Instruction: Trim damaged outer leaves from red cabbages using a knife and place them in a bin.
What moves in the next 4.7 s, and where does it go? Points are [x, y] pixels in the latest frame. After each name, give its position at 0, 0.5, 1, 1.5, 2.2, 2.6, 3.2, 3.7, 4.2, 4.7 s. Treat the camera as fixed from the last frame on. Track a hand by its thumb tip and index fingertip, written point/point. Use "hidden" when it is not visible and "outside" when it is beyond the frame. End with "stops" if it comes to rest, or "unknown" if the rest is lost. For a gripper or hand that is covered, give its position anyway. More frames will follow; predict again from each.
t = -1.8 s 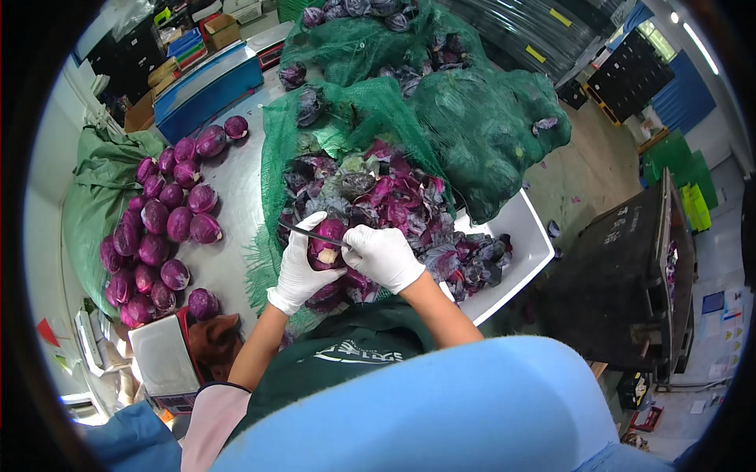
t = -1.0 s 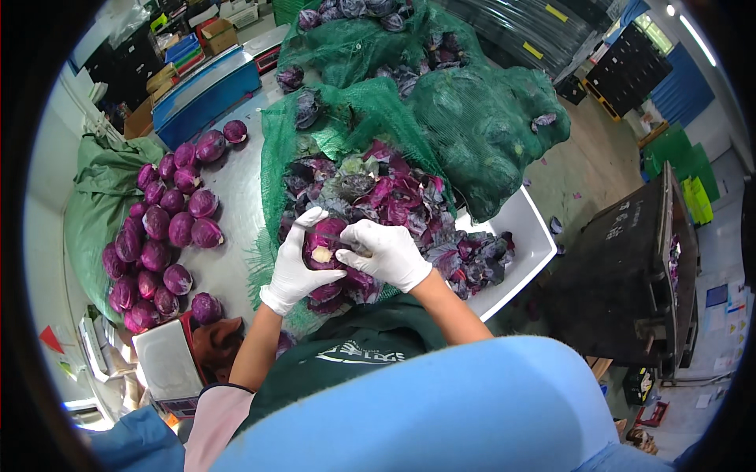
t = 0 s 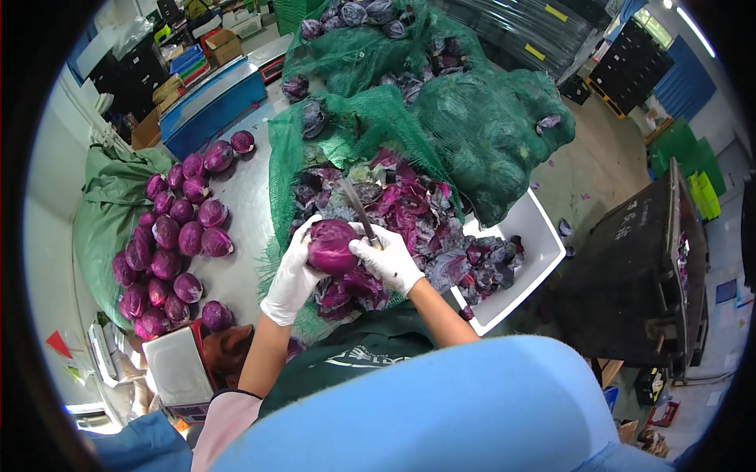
knife with curved blade: [360, 215] [363, 233] [365, 246] [357, 234] [343, 212] [347, 217] [357, 222] [339, 250] [322, 275] [423, 190]
red cabbage: [332, 247] [361, 250] [362, 251] [361, 248] [296, 252] [309, 261] [306, 256] [310, 261] [322, 271] [307, 273]
left hand: [311, 249]/[317, 217] [373, 266]/[350, 230] [373, 266]/[353, 234] [372, 267]/[350, 231] [296, 271]/[281, 228] [320, 290]/[299, 234] [283, 274]/[307, 236] [303, 282]/[313, 235] [327, 298]/[324, 246] [300, 296]/[305, 239]
right hand: [352, 243]/[351, 229] [380, 237]/[383, 235] [369, 253]/[378, 234] [375, 227]/[372, 233] [328, 241]/[341, 212] [331, 256]/[337, 248] [344, 255]/[351, 246] [394, 235]/[401, 203] [348, 281]/[344, 261] [399, 224]/[399, 217]

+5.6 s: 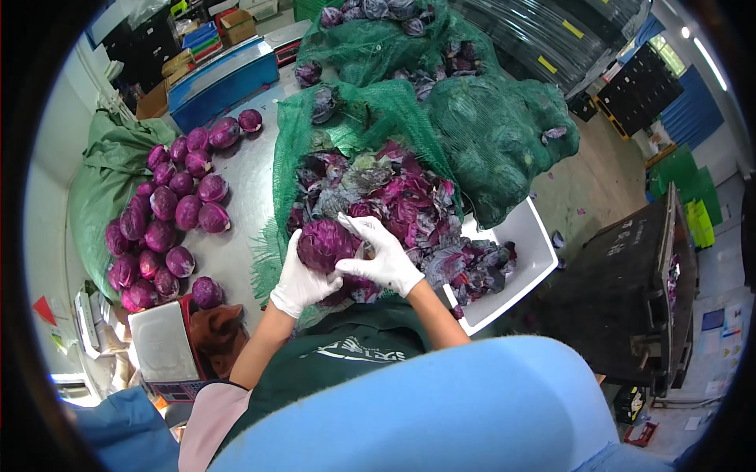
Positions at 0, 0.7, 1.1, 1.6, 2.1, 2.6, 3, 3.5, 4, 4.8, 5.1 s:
knife with curved blade: hidden [435, 224] [417, 224] [398, 224] hidden hidden hidden hidden [404, 223] [402, 226] [402, 231]
red cabbage: [327, 245] [239, 220] [164, 196] stops
red cabbage: [325, 104] [325, 104] [325, 104] [325, 104] [303, 109] [294, 130] [257, 205] [214, 284] [282, 229] [377, 208] [382, 207]
green mesh sack: [358, 146] [358, 146] [358, 146] [358, 146] [358, 146] [346, 143] [353, 157] [346, 165] stops
left hand: [297, 229]/[335, 231] [211, 219]/[239, 213] [158, 178]/[176, 177] [333, 130]/[335, 135] [317, 111]/[305, 94] [295, 127]/[300, 116] [239, 182]/[253, 171] [222, 244]/[228, 232] [271, 252]/[269, 215] [381, 243]/[358, 189] [386, 241]/[361, 194]
right hand: [340, 262]/[344, 215] [417, 228]/[412, 229] [385, 249]/[384, 235] [385, 241]/[395, 228] [397, 230]/[406, 224] [394, 230]/[399, 226] [389, 233]/[393, 229] [387, 237]/[388, 235] [390, 236]/[389, 236] [393, 242]/[400, 240] [394, 246]/[401, 246]

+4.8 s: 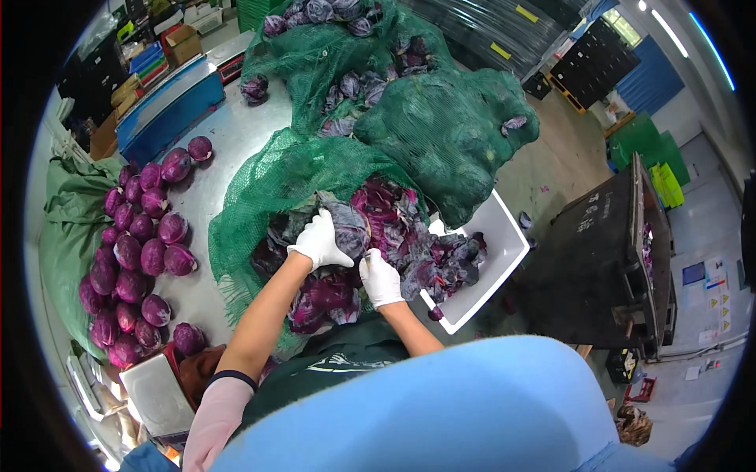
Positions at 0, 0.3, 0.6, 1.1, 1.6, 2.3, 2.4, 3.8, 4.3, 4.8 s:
knife with curved blade: [369, 242] [369, 246] [370, 243] hidden hidden [355, 222] [355, 222] [337, 239] [338, 232] [398, 188]
red cabbage: [341, 230] [346, 229] [347, 229] [358, 217] [339, 233] [330, 247] [331, 247] [342, 251] [346, 249] [338, 255]
left hand: [350, 264]/[319, 210] [355, 261]/[323, 215] [354, 258]/[322, 212] [369, 241]/[331, 199] [348, 254]/[313, 211] [342, 227]/[332, 214] [346, 231]/[333, 215] [365, 263]/[335, 224] [365, 262]/[334, 236] [353, 279]/[322, 241]
right hand: [362, 260]/[369, 257] [364, 264]/[371, 262] [366, 257]/[374, 254] [379, 231]/[382, 228] [369, 246]/[372, 250] [351, 235]/[360, 242] [352, 235]/[361, 242] [349, 257]/[354, 225] [348, 242]/[353, 224] [392, 197]/[404, 192]

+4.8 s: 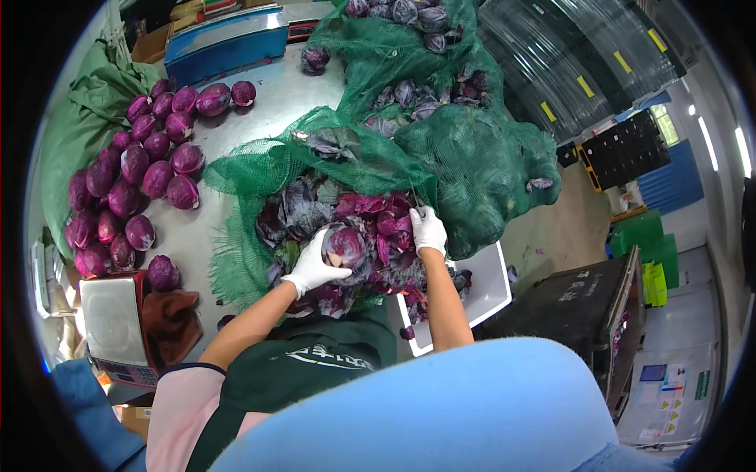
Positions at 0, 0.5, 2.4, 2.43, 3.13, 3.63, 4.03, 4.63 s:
knife with curved blade: [417, 203] [391, 242] [320, 251] [319, 247] [323, 248] [329, 233] [343, 227] [364, 218]
red cabbage: [345, 247] [351, 241] [326, 255] [327, 254] [318, 248] [321, 253] [319, 251] [307, 253]
left hand: [349, 273]/[330, 227] [341, 243]/[336, 215] [332, 279]/[313, 233] [331, 278]/[313, 233] [321, 271]/[299, 229] [326, 273]/[303, 230] [326, 273]/[302, 231] [294, 266]/[297, 230]
right hand: [408, 210]/[420, 209] [377, 251]/[363, 263] [347, 253]/[347, 244] [348, 249]/[348, 241] [330, 260]/[336, 249] [334, 244]/[340, 240] [333, 259]/[336, 243] [357, 243]/[356, 241]

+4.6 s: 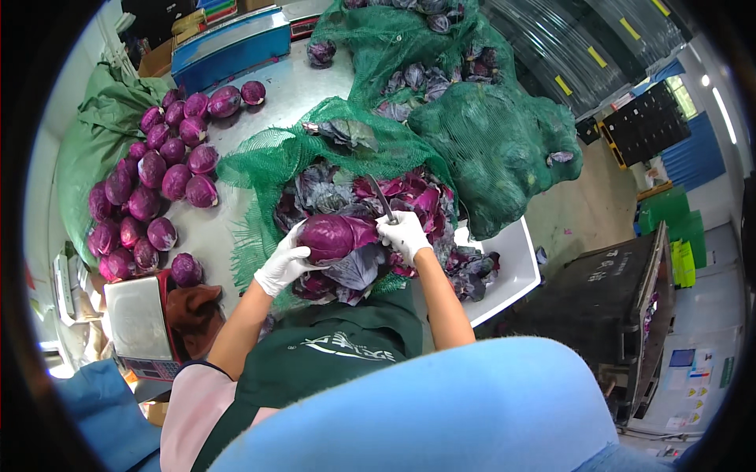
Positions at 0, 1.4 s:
knife with curved blade: [383, 201] [356, 217]
red cabbage: [326, 238] [317, 220]
left hand: [312, 251]/[315, 217] [300, 224]/[315, 196]
right hand: [377, 226]/[377, 225] [337, 228]/[347, 207]

